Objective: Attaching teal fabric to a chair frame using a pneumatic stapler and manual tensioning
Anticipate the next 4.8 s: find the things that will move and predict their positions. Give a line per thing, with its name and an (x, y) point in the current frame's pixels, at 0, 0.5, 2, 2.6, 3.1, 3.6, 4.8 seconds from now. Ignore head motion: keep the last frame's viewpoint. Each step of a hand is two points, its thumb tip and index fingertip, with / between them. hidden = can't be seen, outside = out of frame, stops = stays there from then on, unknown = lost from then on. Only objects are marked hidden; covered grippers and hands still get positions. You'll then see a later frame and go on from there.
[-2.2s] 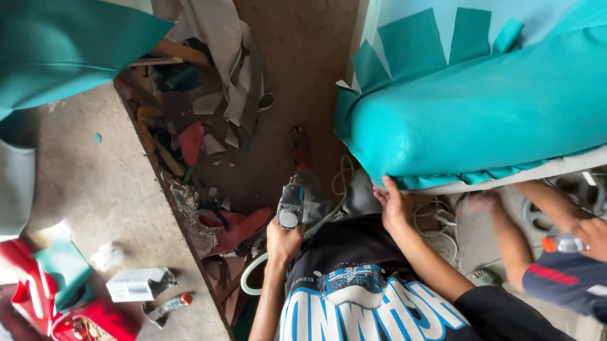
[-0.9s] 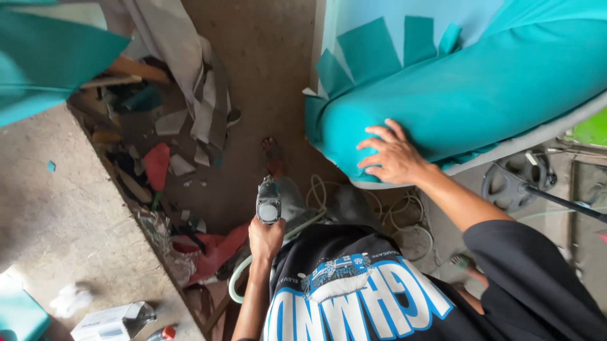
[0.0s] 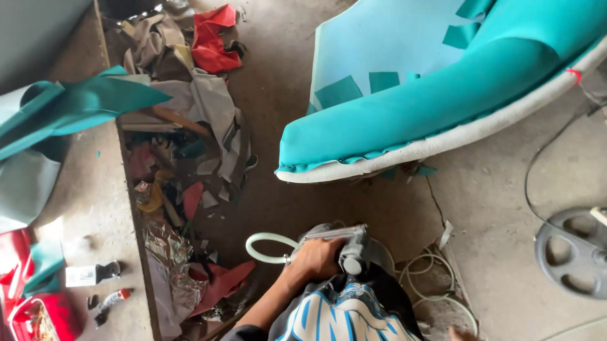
pneumatic stapler: (340, 248) (313, 229) (219, 178) (214, 172) (207, 178) (190, 197) (191, 178)
left hand: (343, 266)/(348, 243) (303, 241)/(311, 226) (207, 190)/(219, 181) (208, 182)/(216, 175) (207, 190)/(211, 190) (198, 208)/(199, 215) (193, 189)/(197, 189)
right hand: (453, 299)/(460, 302) (381, 257)/(389, 244) (299, 176)/(321, 183) (302, 174)/(317, 179) (296, 176)/(307, 190) (303, 177)/(304, 172) (300, 179)/(304, 173)

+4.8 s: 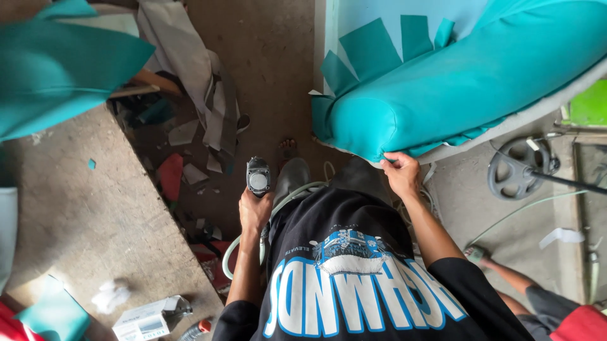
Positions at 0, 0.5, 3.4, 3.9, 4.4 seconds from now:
pneumatic stapler: (257, 178) (272, 168) hidden hidden hidden
right hand: (383, 161)/(385, 152) (366, 164)/(369, 167) unknown

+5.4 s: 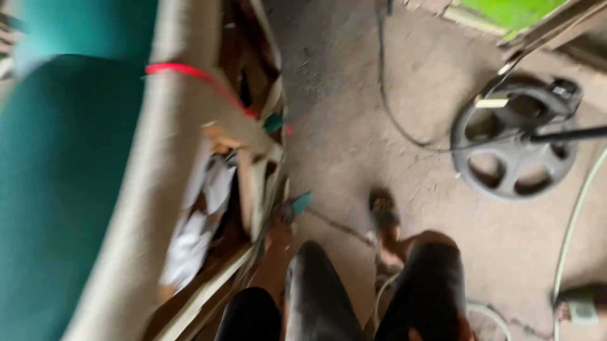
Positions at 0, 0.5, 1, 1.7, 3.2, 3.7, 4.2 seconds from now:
large scissors: hidden (294, 189) outside outside outside outside outside
left hand: (290, 224)/(285, 212) (294, 199)/(293, 205) outside/(230, 327) outside outside outside outside

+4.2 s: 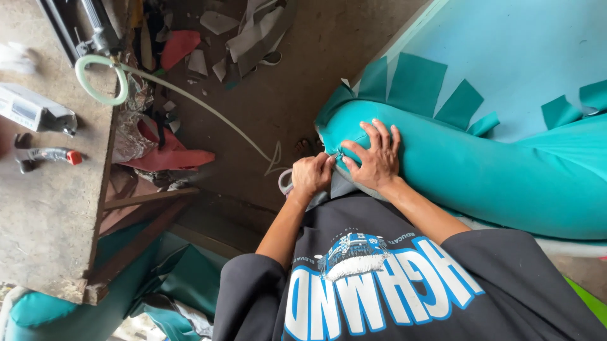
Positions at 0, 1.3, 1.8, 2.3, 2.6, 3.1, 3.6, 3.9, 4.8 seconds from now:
large scissors: (305, 174) (263, 186) (152, 186) (62, 109) (61, 108) (62, 106) (64, 104) (65, 103) (70, 104)
left hand: (334, 159)/(324, 166) (283, 167)/(277, 175) (114, 163)/(125, 173) (38, 88)/(3, 92) (40, 87)/(6, 84) (67, 32)/(87, 47) unknown
right hand: (345, 158)/(344, 145) (339, 157)/(339, 152) (348, 149)/(354, 142) (351, 163)/(353, 161) (350, 162)/(349, 159) (338, 165)/(342, 159) (338, 159)/(343, 155) (367, 167)/(367, 178) (333, 156)/(334, 160)

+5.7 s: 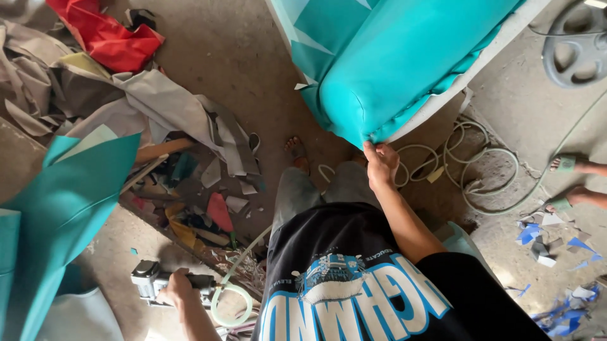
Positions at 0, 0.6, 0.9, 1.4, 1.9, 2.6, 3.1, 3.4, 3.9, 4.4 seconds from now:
pneumatic stapler: (169, 283) (231, 224) (332, 185) (381, 163) (380, 162) (386, 165) (354, 214) (334, 232) (279, 217) (298, 174)
left hand: (183, 282)/(187, 272) (246, 234)/(241, 232) (341, 212)/(343, 215) (387, 190)/(390, 198) (392, 186)/(390, 187) (396, 195)/(397, 201) (366, 237)/(366, 247) (349, 250)/(347, 256) (295, 234)/(292, 223) (320, 183)/(314, 191)
right hand: (367, 141)/(372, 156) (370, 146)/(373, 154) (369, 149)/(375, 155) (368, 153)/(372, 156) (370, 149)/(380, 163) (370, 153)/(371, 158) (361, 158)/(378, 166) (352, 152)/(361, 165) (364, 142)/(375, 157) (379, 147)/(381, 151)

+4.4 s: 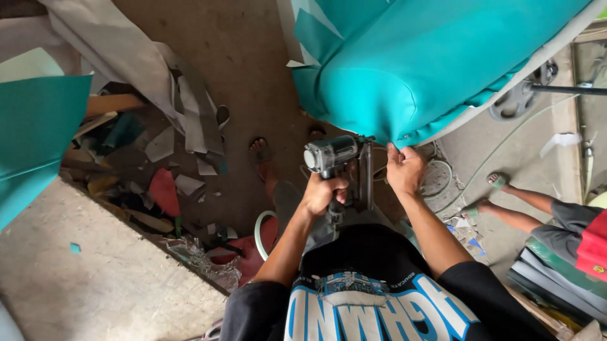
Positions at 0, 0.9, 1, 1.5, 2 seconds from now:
pneumatic stapler: (340, 169) (360, 162) (360, 162) (360, 161) (344, 164)
left hand: (352, 181)/(347, 189) (369, 179)/(364, 186) (368, 180)/(364, 187) (372, 176)/(368, 186) (355, 178)/(355, 182)
right hand: (393, 147)/(393, 151) (394, 153)/(392, 160) (393, 155)/(393, 161) (392, 154)/(395, 163) (396, 147)/(403, 167)

